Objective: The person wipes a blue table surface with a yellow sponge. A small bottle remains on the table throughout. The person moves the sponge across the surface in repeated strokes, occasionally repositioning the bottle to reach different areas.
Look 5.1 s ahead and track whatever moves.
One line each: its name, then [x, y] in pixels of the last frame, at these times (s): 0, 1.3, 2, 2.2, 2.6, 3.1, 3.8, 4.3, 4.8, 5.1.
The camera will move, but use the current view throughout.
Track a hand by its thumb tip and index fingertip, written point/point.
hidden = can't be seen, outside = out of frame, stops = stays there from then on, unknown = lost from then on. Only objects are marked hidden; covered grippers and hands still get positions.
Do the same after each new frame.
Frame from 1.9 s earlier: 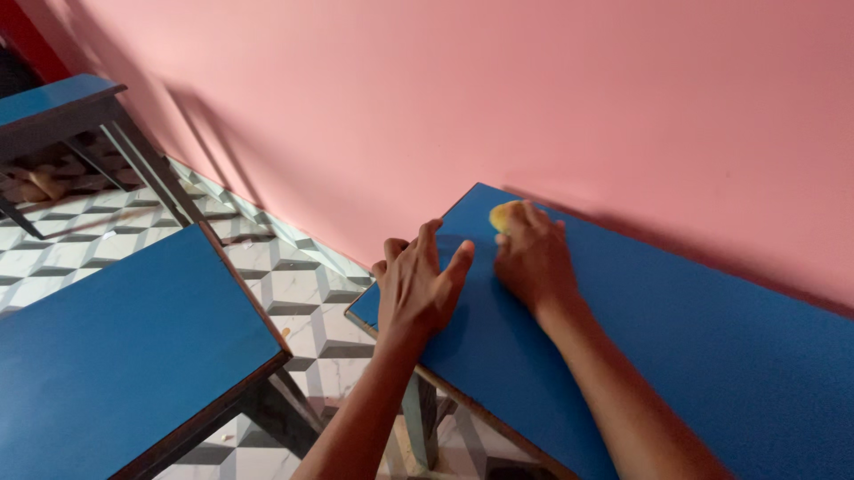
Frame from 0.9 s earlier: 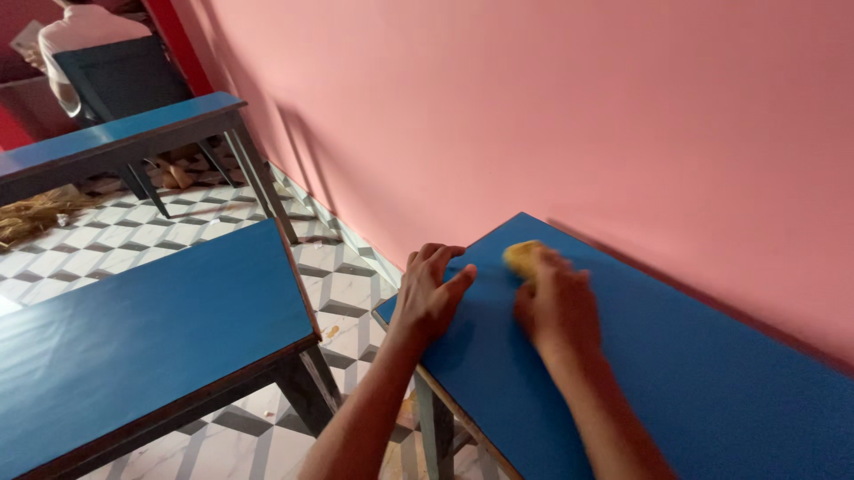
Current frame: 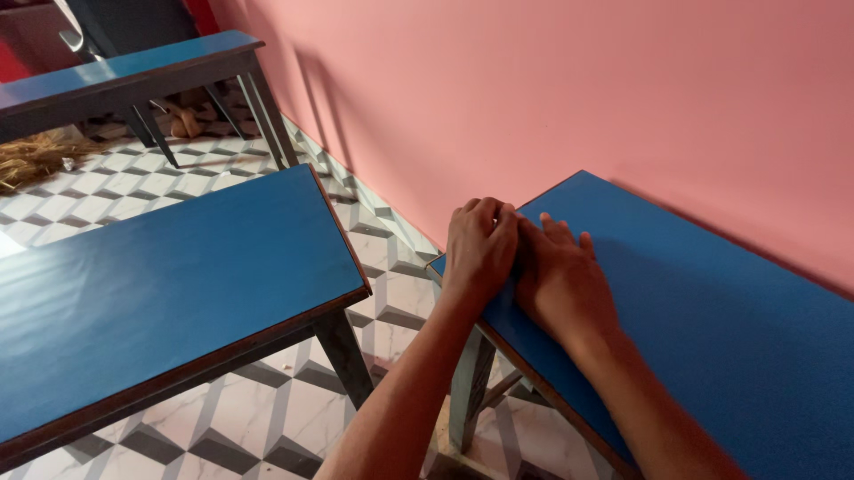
yellow sponge: hidden [647, 221] [780, 316] outside outside outside outside outside outside outside
left hand: [506, 209]/[504, 223] [547, 245]/[525, 218] [553, 259]/[533, 219] [556, 256]/[548, 228] outside/[824, 301] outside/[846, 303] outside/[850, 304] outside/[845, 305] outside/[851, 301] outside/[848, 298]
right hand: [526, 256]/[520, 216] [649, 239]/[644, 211] [796, 346]/[794, 286] outside outside outside outside outside outside outside

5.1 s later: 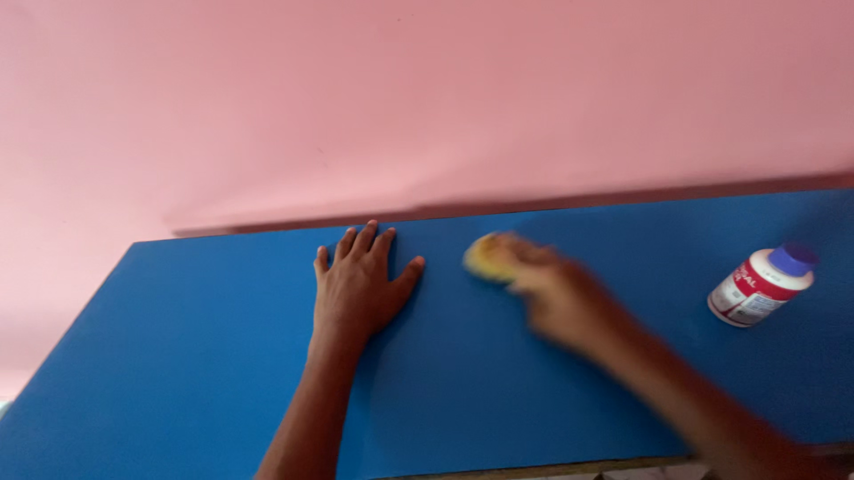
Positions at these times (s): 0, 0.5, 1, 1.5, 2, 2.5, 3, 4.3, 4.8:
yellow sponge: [491, 259] [486, 260] [607, 230] [463, 253] [624, 222] [531, 248] [563, 277] [533, 339] [659, 344]
small white bottle with red label and blue cap: [759, 287] [759, 287] [759, 287] [759, 287] [818, 287] outside stops
left hand: [420, 263]/[387, 230] [420, 261]/[387, 232] [409, 265]/[378, 232] [406, 262]/[377, 232] [399, 261]/[376, 225] [395, 261]/[375, 229] [397, 262]/[377, 230] [454, 253]/[424, 251] [453, 251]/[427, 256]
right hand: [532, 289]/[492, 251] [485, 292]/[497, 251] [618, 258]/[618, 215] [482, 281]/[477, 243] [642, 250]/[633, 206] [523, 282]/[545, 244] [611, 302]/[571, 269] [536, 352]/[543, 342] [669, 366]/[653, 331]

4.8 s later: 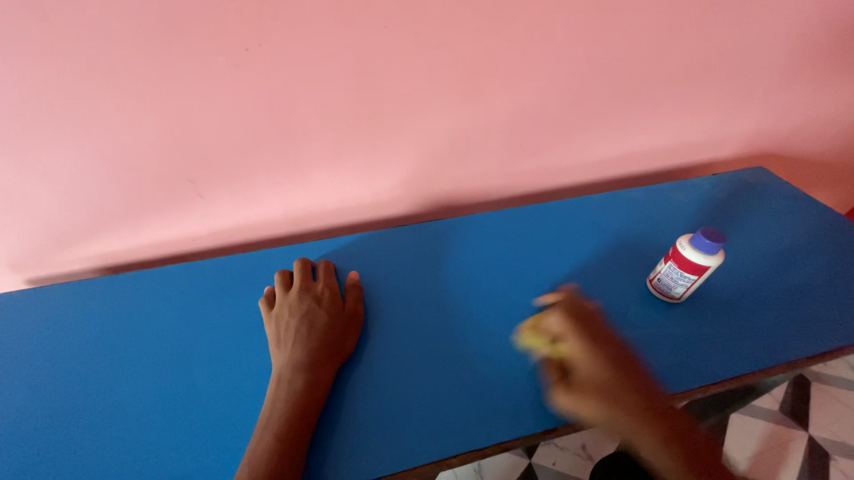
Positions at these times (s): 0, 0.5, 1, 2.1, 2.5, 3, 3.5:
yellow sponge: [540, 339] [514, 368] [677, 341] [821, 365] outside outside outside
small white bottle with red label and blue cap: [685, 265] [685, 265] [750, 264] outside stops
left hand: [352, 277]/[328, 283] [357, 278]/[330, 278] [360, 278]/[326, 277] [703, 390]/[681, 336] [829, 369]/[799, 291] outside outside
right hand: [551, 356]/[534, 328] [494, 388]/[501, 361] [664, 342]/[657, 317] [803, 363]/[800, 334] outside outside outside

